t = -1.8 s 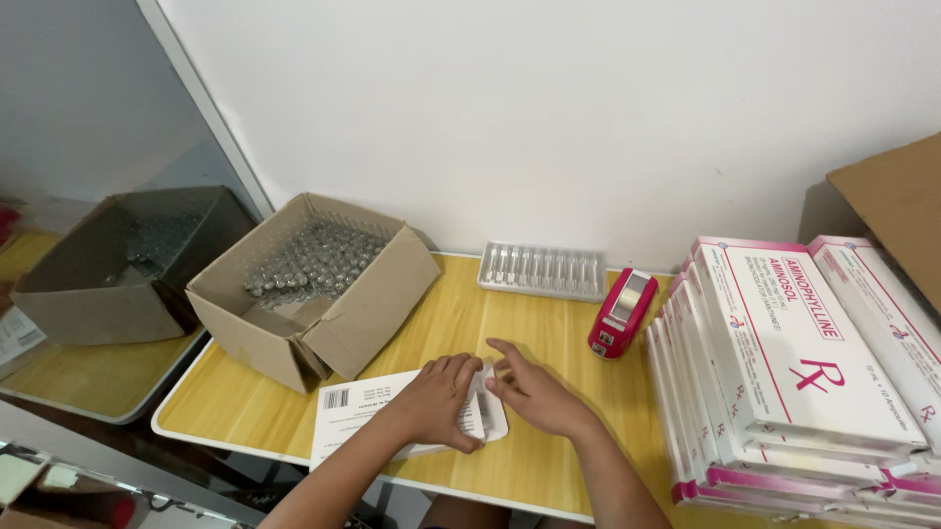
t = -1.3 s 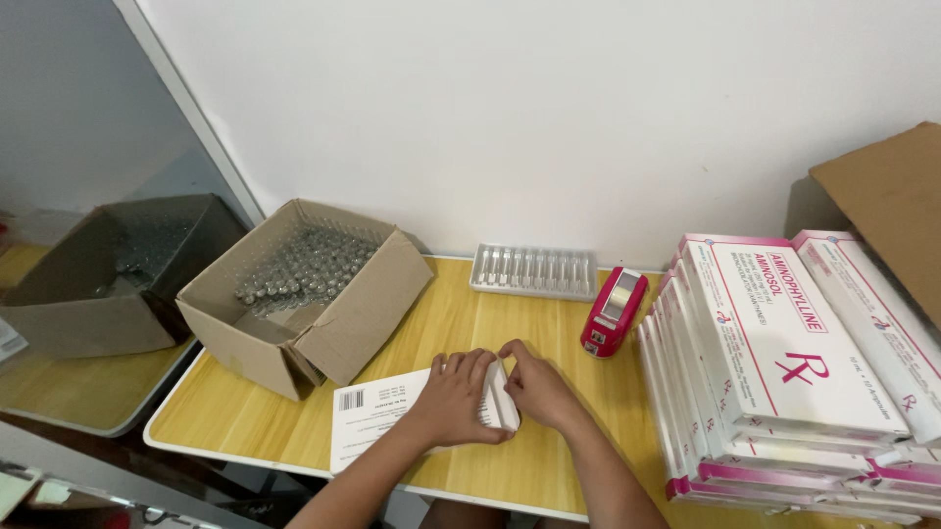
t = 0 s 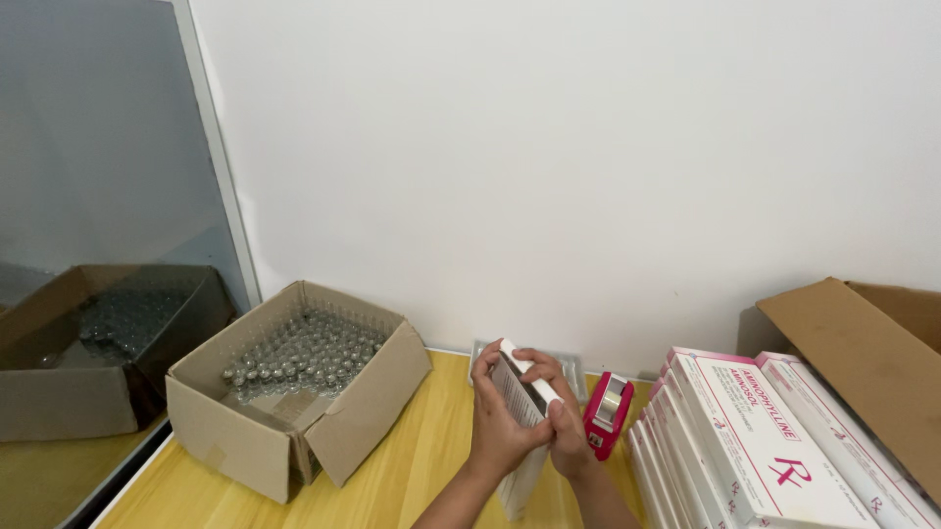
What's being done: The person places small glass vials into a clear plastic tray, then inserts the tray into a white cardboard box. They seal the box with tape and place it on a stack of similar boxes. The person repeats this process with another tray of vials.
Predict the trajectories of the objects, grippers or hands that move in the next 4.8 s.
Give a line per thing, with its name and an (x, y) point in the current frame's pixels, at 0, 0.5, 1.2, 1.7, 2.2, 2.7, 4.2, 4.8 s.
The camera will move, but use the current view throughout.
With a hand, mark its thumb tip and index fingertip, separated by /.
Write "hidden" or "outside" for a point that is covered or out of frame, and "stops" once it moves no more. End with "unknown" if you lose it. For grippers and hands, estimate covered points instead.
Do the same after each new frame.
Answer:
white and pink medicine box: (520, 429) (513, 433) (520, 433) (519, 433) (517, 434) (516, 433) (758, 412) (807, 443)
left hand: (556, 411)/(494, 352) (551, 413)/(497, 368) (560, 427)/(505, 369) (560, 427)/(505, 370) (559, 426)/(507, 374) (521, 404)/(484, 357) (655, 352)/(646, 336) (723, 402)/(691, 372)
right hand: (553, 400)/(524, 384) (543, 409)/(517, 388) (552, 408)/(537, 386) (552, 410)/(547, 393) (549, 414)/(549, 405) (544, 421)/(546, 404) (785, 488)/(769, 448) outside/(783, 501)

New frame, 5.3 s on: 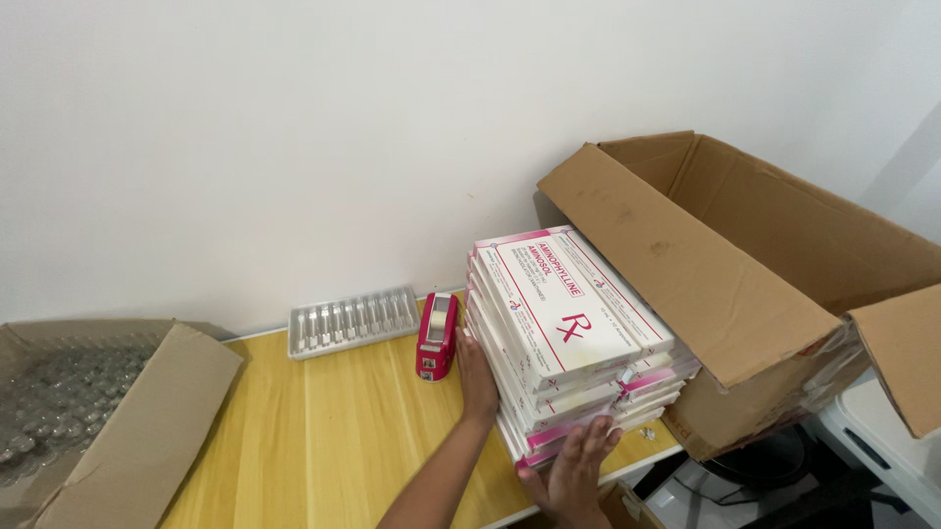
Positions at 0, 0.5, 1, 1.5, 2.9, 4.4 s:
white and pink medicine box: (563, 303) (552, 287) stops
stack of white and pink medicine boxes: (556, 370) (544, 354) (546, 355) (547, 358) (541, 354) (530, 338)
left hand: (469, 338)/(458, 325) (473, 328)/(465, 308) (463, 315)/(477, 298) (459, 313)/(475, 302) (479, 355)/(468, 337) (792, 274)/(776, 268)
right hand: (522, 469)/(585, 428) (510, 430)/(565, 385) (512, 436)/(562, 390) (513, 439)/(563, 393) (521, 440)/(564, 396) (733, 277)/(717, 267)

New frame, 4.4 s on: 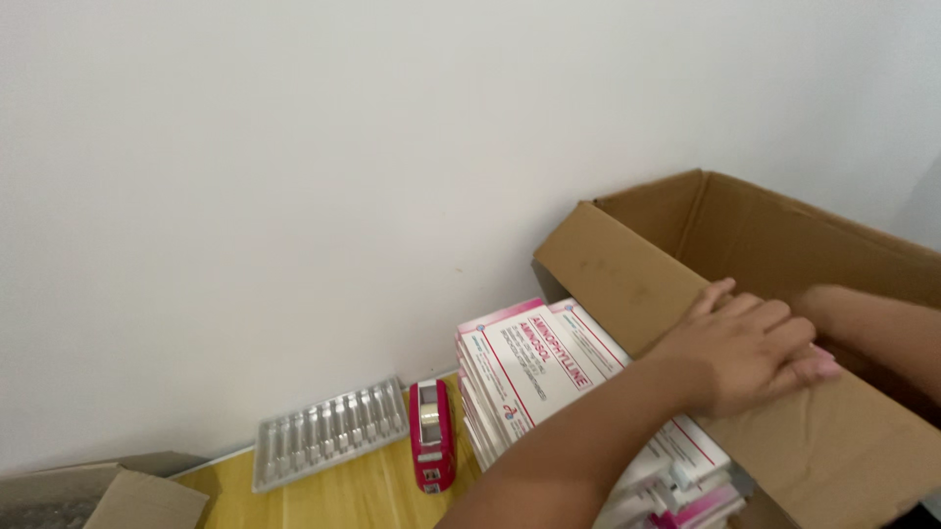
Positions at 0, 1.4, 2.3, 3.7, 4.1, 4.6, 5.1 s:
white and pink medicine box: hidden outside (176, 435) (92, 424) stops
clear plastic vial tray: (331, 432) (331, 432) (331, 432) (331, 432) (317, 425) (306, 426) (351, 356)
left hand: (827, 372)/(802, 352) outside outside (240, 470)/(216, 445) (260, 487)/(207, 447) (259, 481)/(210, 448) (293, 502)/(207, 460)
right hand: (746, 337)/(726, 324) outside/(330, 509) (233, 368)/(264, 364) (275, 467)/(276, 465) (278, 465)/(277, 466) (272, 451)/(274, 454) (356, 391)/(350, 395)

